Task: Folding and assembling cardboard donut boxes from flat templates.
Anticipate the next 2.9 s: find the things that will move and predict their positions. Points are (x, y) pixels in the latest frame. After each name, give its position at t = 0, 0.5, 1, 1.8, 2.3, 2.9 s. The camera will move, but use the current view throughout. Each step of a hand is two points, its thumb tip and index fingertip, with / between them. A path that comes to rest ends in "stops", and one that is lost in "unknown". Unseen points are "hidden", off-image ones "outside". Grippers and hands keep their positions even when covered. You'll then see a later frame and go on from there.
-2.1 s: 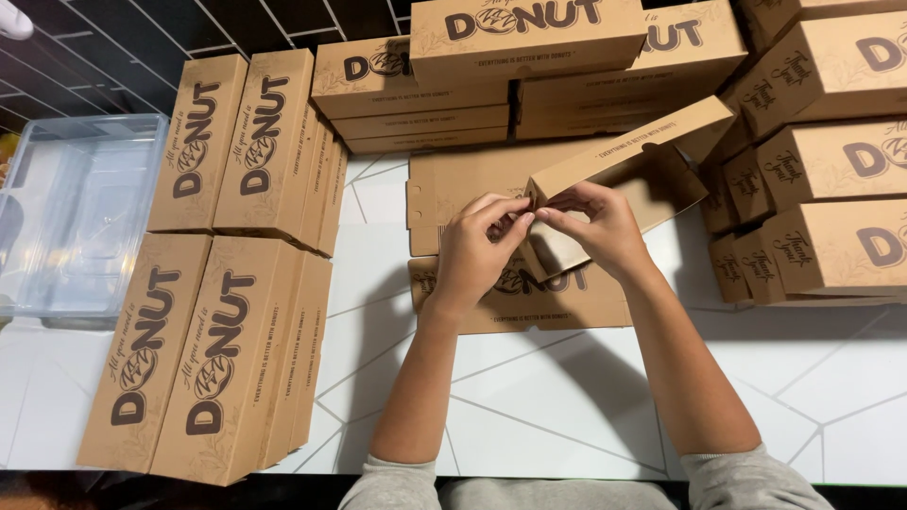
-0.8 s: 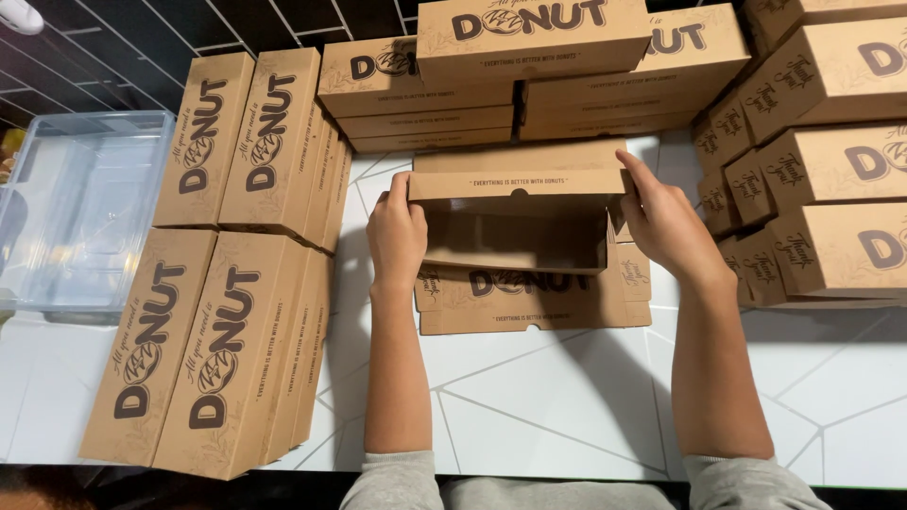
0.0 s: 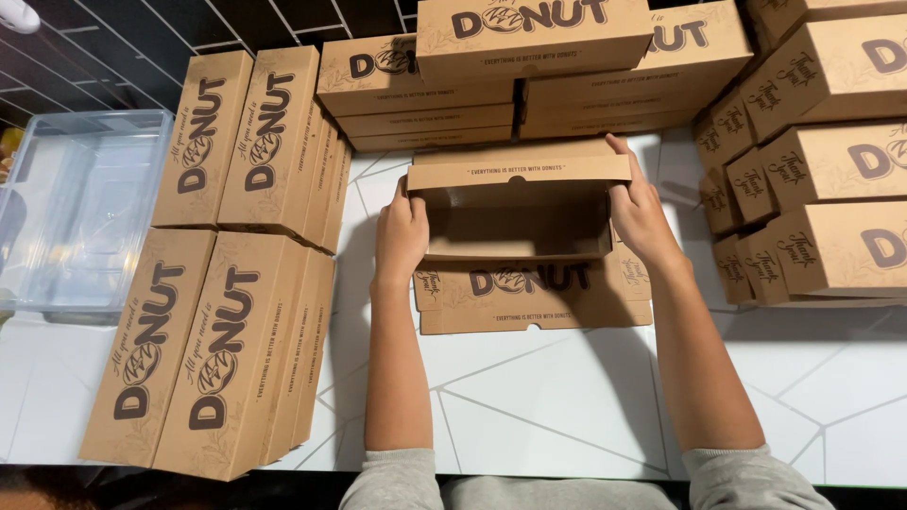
folded cardboard donut box: (517, 208) (521, 209) (523, 216) (518, 223) (525, 184) (521, 196)
left hand: (411, 205)/(418, 175) (415, 208)/(416, 175) (451, 222)/(434, 185) (448, 225)/(428, 215) (437, 185)/(422, 175) (437, 178)/(418, 186)
right hand: (619, 174)/(606, 131) (631, 194)/(607, 148) (610, 228)/(605, 157) (595, 221)/(609, 195) (601, 167)/(615, 138) (600, 166)/(609, 140)

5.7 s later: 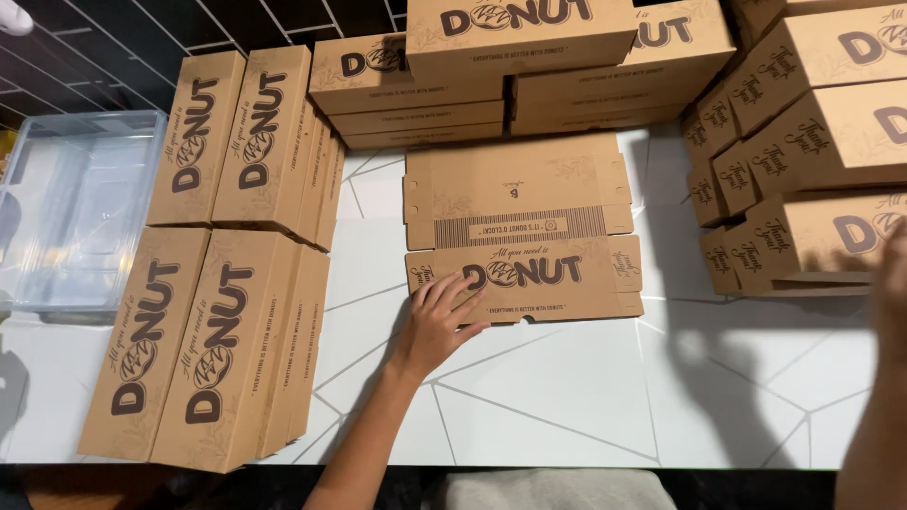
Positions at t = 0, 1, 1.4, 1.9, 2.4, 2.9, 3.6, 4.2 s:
flat cardboard donut box template: (520, 228) (512, 231) (515, 228) (516, 228) (513, 237) (542, 324) (524, 292) (523, 287)
left hand: (490, 321)/(485, 291) (467, 308)/(471, 291) (453, 299)/(459, 284) (417, 272)/(427, 261) (421, 269)/(424, 264) (348, 265)/(363, 254) (405, 206)/(413, 183) (422, 215)/(425, 204)
right hand: (862, 230)/(857, 227) (597, 300)/(587, 292) (622, 292)/(611, 271) (645, 255)/(630, 238) (659, 247)/(642, 233) (819, 224)/(798, 229) (626, 181)/(620, 174) (598, 195)/(601, 177)

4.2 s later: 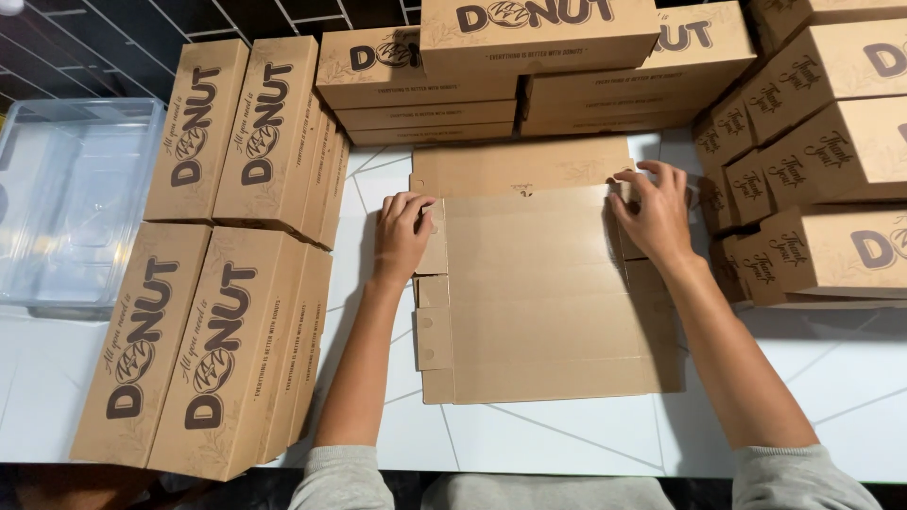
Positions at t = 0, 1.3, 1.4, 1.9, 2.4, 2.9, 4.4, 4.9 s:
flat cardboard donut box template: (541, 295) (533, 304) (531, 303) (514, 296) (567, 259) (712, 164) hidden hidden
flat cardboard donut box template: hidden hidden hidden (504, 404) (537, 346) (566, 296) (531, 270) (484, 199)
left hand: (431, 213)/(434, 202) (439, 211)/(434, 210) (436, 209)/(433, 208) (395, 187)/(402, 192) (382, 229)/(387, 227) (477, 306)/(442, 275) (423, 242)/(439, 239) (392, 150)/(406, 131)
right hand: (610, 198)/(613, 180) (609, 214)/(614, 203) (615, 206)/(617, 198) (621, 251)/(623, 240) (693, 267)/(689, 258) (897, 244)/(862, 233) unknown

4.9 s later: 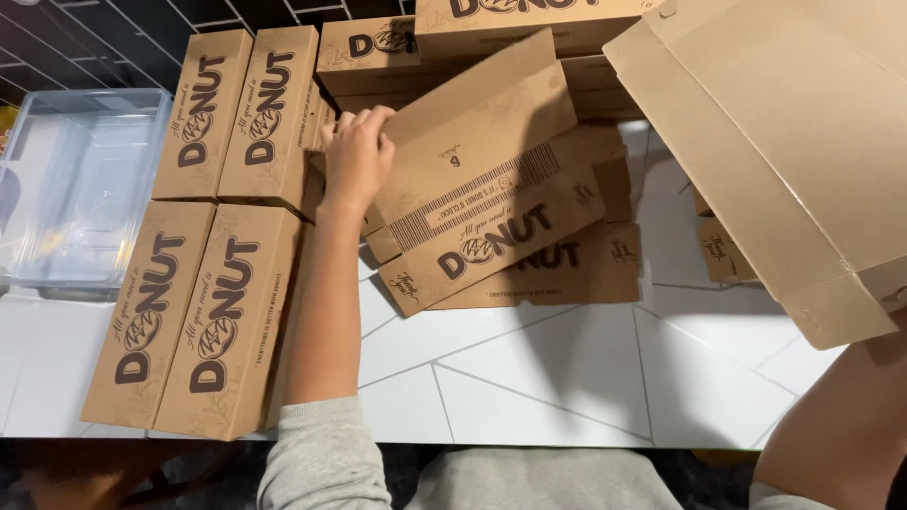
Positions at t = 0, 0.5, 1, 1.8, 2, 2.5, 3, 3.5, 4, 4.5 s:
flat cardboard donut box template: hidden (711, 161) (512, 240) (512, 237) (512, 237) (513, 236) (499, 245) (494, 248) (494, 231) (496, 220)
flat cardboard donut box template: (475, 184) (509, 245) hidden hidden hidden hidden hidden hidden hidden hidden
left hand: (386, 137)/(399, 119) (459, 162)/(447, 128) (413, 266)/(396, 242) (438, 346)/(390, 291) (429, 343)/(388, 301) (415, 329)/(391, 313) (393, 316)/(390, 312) (396, 324)/(385, 312) (378, 301)/(363, 283) (386, 300)/(368, 279)

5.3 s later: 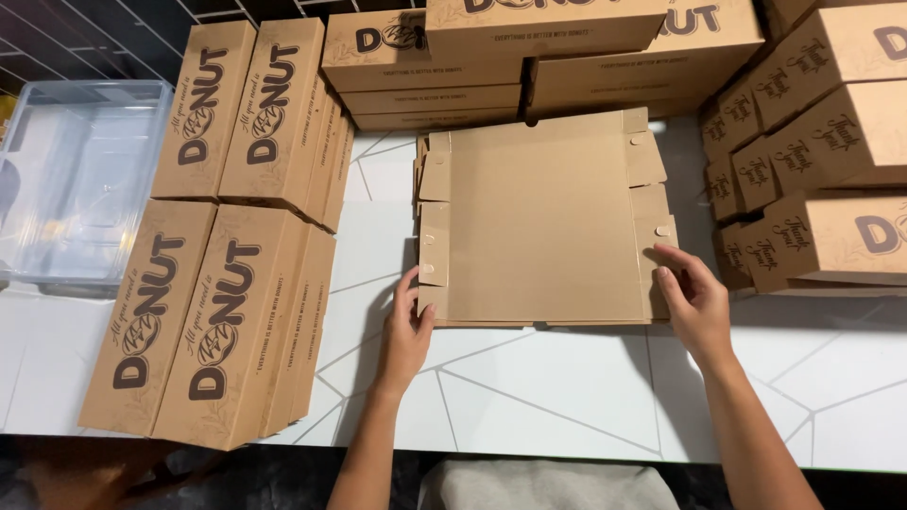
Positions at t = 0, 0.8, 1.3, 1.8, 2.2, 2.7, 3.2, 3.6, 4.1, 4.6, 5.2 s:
flat cardboard donut box template: (540, 221) (530, 215) (529, 201) (530, 201) (528, 200) (525, 194) (526, 201) (527, 194) (530, 197) stops
left hand: (428, 310)/(413, 270) (486, 312)/(486, 285) (453, 252)/(445, 245) (534, 311)/(524, 259) (488, 289)/(466, 245) (511, 262)/(505, 225) (526, 286)/(516, 236) (512, 256)/(493, 214) (496, 248)/(497, 212) (501, 255)/(496, 219) (499, 295)/(478, 250)
right hand: (661, 272)/(658, 249) (584, 304)/(579, 288) (606, 259)/(611, 244) (539, 292)/(521, 259) (560, 295)/(567, 253) (533, 262)/(532, 226) (526, 264)/(527, 230) (543, 244)/(553, 205) (552, 246)/(552, 212) (547, 302)/(563, 247) (537, 314)/(549, 256)

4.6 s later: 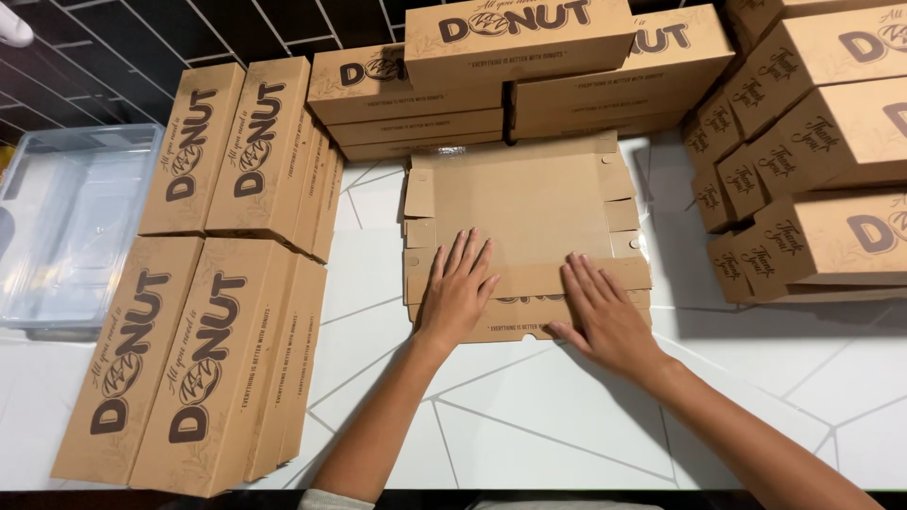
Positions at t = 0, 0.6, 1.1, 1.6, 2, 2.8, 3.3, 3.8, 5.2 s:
left hand: (499, 279)/(492, 243) (498, 320)/(475, 275) (509, 323)/(482, 271) (521, 361)/(506, 283) (521, 357)/(513, 290) (518, 337)/(515, 291) (524, 334)/(530, 293) (524, 332)/(526, 290) (527, 334)/(500, 280)
right hand: (548, 326)/(561, 269) (538, 339)/(548, 278) (534, 342)/(546, 282) (538, 353)/(546, 280) (550, 324)/(548, 281) (544, 336)/(540, 293) (542, 337)/(541, 290) (538, 334)/(539, 288) (540, 334)/(550, 278)

